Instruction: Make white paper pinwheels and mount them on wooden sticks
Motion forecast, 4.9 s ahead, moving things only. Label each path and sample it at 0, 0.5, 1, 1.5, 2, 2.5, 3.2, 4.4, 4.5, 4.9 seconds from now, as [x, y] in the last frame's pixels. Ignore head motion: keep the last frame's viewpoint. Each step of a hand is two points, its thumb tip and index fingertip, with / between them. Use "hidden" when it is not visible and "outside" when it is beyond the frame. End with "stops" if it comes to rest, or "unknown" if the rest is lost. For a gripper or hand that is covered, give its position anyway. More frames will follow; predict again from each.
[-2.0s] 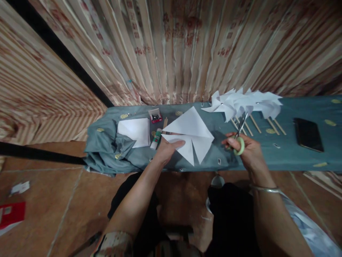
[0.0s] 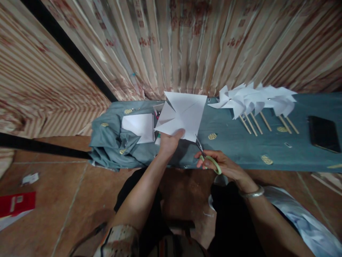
white paper square with diagonal slits: [183, 116] [187, 118] [187, 118] [186, 118] [189, 120] [190, 120] [192, 123] stops
left hand: [185, 130]/[178, 121] [188, 132]/[181, 122] [188, 133]/[182, 123] [188, 133]/[181, 123] [190, 135]/[184, 129] [190, 136]/[185, 130] [193, 139]/[187, 132] stops

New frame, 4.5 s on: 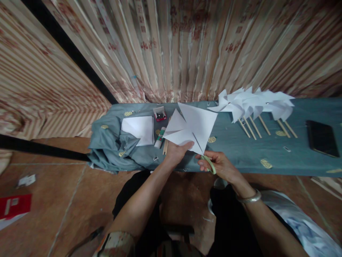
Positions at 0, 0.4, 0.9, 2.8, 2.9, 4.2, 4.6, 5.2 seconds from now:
white paper square with diagonal slits: [191, 128] [193, 129] [194, 129] [188, 128] [196, 131] [198, 139] stops
green-handled scissors: [203, 154] [205, 155] [204, 155] hidden [231, 151] [235, 144] stops
left hand: [193, 142]/[187, 135] [194, 143]/[188, 135] [194, 144]/[189, 135] [194, 141]/[187, 132] [201, 144]/[195, 134] [197, 156]/[201, 147] [197, 158]/[199, 148] [197, 157]/[198, 145]

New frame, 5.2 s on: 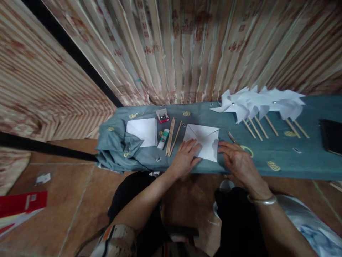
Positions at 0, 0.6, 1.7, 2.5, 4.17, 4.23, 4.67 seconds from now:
green and white glue stick: [164, 138] [164, 137] [218, 143] [228, 134] hidden [210, 131] [209, 132]
white glue stick cap: [161, 146] hidden [185, 153] hidden [159, 145] stops
left hand: [200, 158]/[201, 146] [164, 145]/[161, 134] [186, 150]/[186, 144] [166, 143]/[167, 133] [202, 157]/[203, 147] stops
right hand: [225, 153]/[216, 152] [214, 149]/[206, 148] [222, 137]/[221, 144] [232, 131]/[234, 134] unknown

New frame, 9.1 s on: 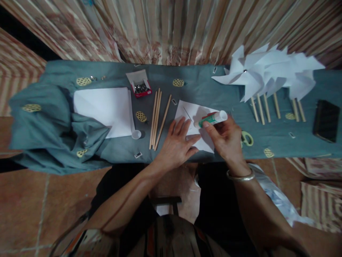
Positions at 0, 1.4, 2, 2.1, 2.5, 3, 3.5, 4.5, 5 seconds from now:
white paper square with diagonal slits: [195, 126] [194, 124] [195, 125] [195, 126] [198, 127] [210, 154] [228, 171] stops
green and white glue stick: [212, 120] [208, 122] [210, 122] [209, 122] [217, 119] [231, 115] [229, 125] [197, 134] [195, 137]
white glue stick cap: [136, 134] [136, 134] [136, 134] [136, 134] [136, 134] [136, 134] [135, 137] [173, 138] [173, 140]
left hand: [197, 150]/[200, 137] [196, 150]/[200, 137] [197, 150]/[200, 137] [197, 150]/[200, 137] [196, 150]/[199, 137] [185, 142]/[183, 119] [138, 137]/[140, 127] [175, 143]/[177, 132] [174, 144]/[177, 133]
right hand: [204, 124]/[206, 119] [201, 129]/[202, 123] [203, 128]/[203, 121] [202, 128]/[203, 121] [209, 124]/[211, 114] [234, 115]/[234, 116] [234, 123]/[237, 129] [201, 140]/[201, 135] [199, 145]/[197, 136]

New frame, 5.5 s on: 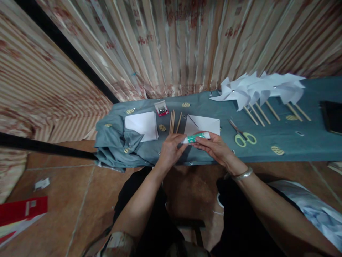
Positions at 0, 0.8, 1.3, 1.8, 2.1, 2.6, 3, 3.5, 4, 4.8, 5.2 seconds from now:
green and white glue stick: [197, 138] [166, 129] stops
white glue stick cap: [184, 141] [164, 137] stops
left hand: [188, 143]/[188, 137] [167, 135]/[164, 137] [168, 134]/[163, 131] [205, 150]/[205, 141] [205, 147]/[204, 144] [204, 147]/[204, 147] [204, 148]/[205, 149] [203, 149]/[207, 143] stops
right hand: [196, 139]/[197, 136] [203, 134]/[200, 131] [225, 125]/[223, 122] [222, 141]/[212, 134] [221, 141]/[212, 135] [216, 146]/[212, 142] [212, 139]/[210, 139] [207, 136]/[207, 137] stops

